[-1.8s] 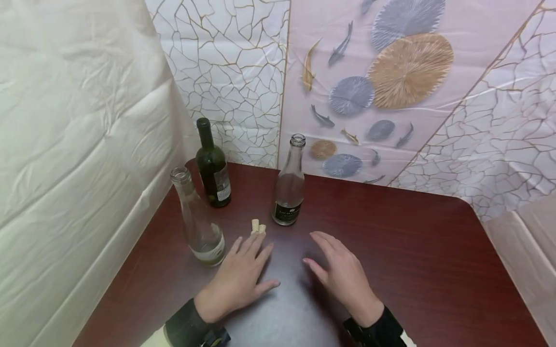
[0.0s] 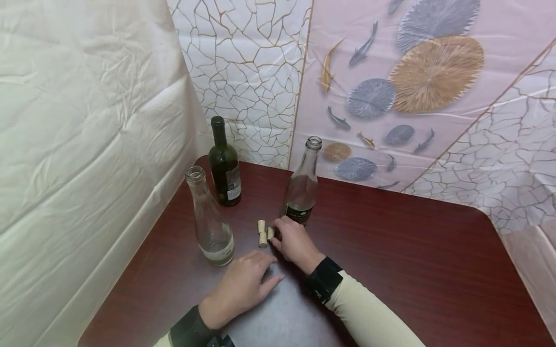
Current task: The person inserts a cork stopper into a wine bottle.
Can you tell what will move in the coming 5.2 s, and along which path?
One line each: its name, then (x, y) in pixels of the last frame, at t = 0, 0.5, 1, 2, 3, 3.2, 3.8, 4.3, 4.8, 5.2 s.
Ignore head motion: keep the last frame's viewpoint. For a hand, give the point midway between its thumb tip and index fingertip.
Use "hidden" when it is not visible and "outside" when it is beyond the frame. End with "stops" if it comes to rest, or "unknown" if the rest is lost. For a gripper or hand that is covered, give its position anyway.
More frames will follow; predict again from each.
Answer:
cork stopper: (270, 232) (278, 234) (281, 238) (282, 242) (292, 243) (293, 245) (296, 245) (305, 244) (311, 249) (312, 251)
left hand: (286, 269) (285, 250) (278, 238) (284, 241) (293, 248) (295, 250) (297, 251) (299, 217) (309, 181) (313, 161)
right hand: (276, 232) (285, 234) (288, 240) (291, 243) (296, 242) (297, 244) (300, 244) (313, 242) (318, 247) (319, 248)

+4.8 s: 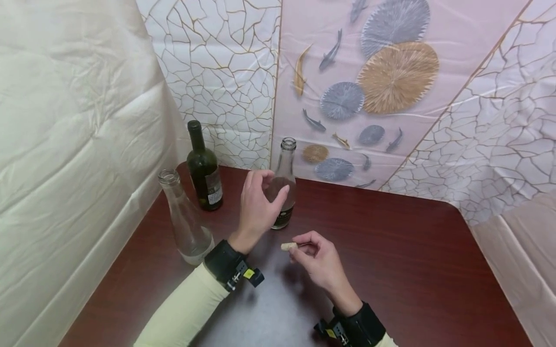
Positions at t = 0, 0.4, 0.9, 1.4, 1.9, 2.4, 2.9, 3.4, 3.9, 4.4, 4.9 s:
clear glass bottle with black label: (282, 189) (283, 189) (283, 189) (284, 190) (284, 194) (286, 200) (287, 205) (286, 211) stops
cork stopper: (288, 247) (290, 248) (288, 248) (288, 249) (287, 250) (288, 250) (289, 253) (290, 256) (295, 248) (305, 224) (309, 207)
left hand: (286, 181) (289, 162) (294, 164) (293, 167) (295, 171) (296, 177) (297, 182) (298, 189) stops
right hand: (296, 245) (297, 246) (297, 247) (295, 247) (295, 248) (296, 249) (297, 249) (298, 251) (302, 242) (312, 218) (315, 203)

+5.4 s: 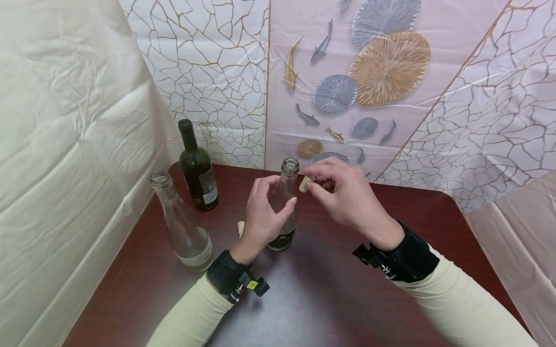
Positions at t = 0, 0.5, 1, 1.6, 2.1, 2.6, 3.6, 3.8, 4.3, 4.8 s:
cork stopper: (306, 184) (306, 169) (301, 156) (292, 159) stops
right hand: (311, 179) (311, 163) (307, 149) (294, 155) stops

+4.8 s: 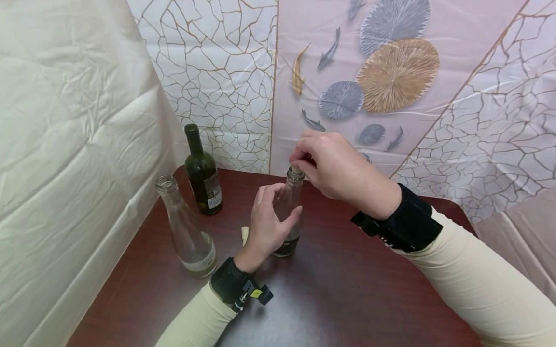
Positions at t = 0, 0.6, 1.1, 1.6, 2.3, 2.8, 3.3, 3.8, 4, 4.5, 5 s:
clear glass bottle with black label: (288, 216) (289, 217) (289, 217) (303, 213) (332, 207) stops
cork stopper: (297, 169) (296, 169) (297, 168) (315, 163) (351, 160) stops
left hand: (299, 198) (299, 197) (301, 197) (313, 196) (341, 191) (343, 194) (311, 220) (265, 258) (262, 261) (254, 267) (249, 269)
right hand: (300, 163) (299, 164) (303, 164) (309, 189) (336, 197) (340, 204) (332, 215) (307, 238) (305, 243) (300, 249) (276, 246)

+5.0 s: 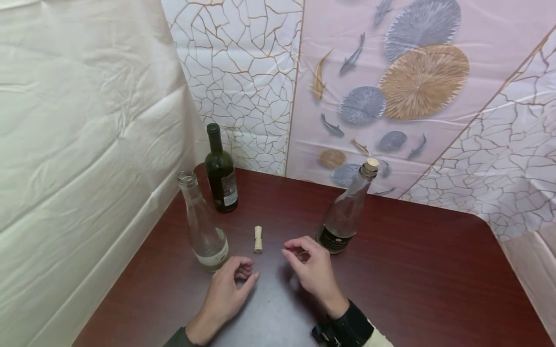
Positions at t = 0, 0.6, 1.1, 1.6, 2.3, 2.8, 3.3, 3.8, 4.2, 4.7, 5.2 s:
cork stopper: (258, 246) (258, 246) (256, 246) (255, 247) (258, 250) (260, 252) (269, 252) stops
left hand: (261, 269) (261, 270) (260, 269) (262, 271) (262, 272) (262, 273) (265, 266) (272, 253) stops
right hand: (289, 248) (265, 244) (260, 246) (259, 247) (261, 249) (265, 251) (275, 250) (282, 245) (284, 247) (283, 249) (278, 250)

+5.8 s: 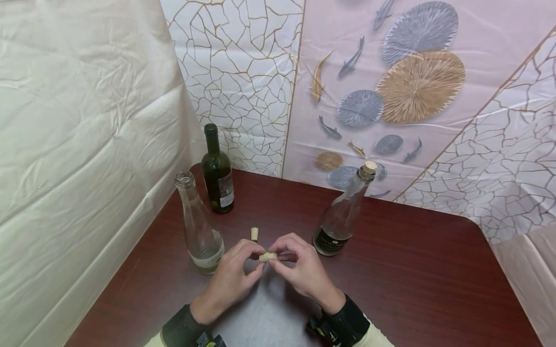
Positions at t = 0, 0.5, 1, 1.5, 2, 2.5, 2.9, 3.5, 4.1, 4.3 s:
clear glass bottle with white label: (201, 227) (201, 227) (201, 227) (201, 227) (202, 228) (203, 229) (209, 232) (224, 235) (238, 237) (242, 238)
left hand: (271, 257) (268, 258) (237, 250) (188, 214) (200, 205) (202, 206) (209, 209) (227, 214) (243, 216) (248, 217)

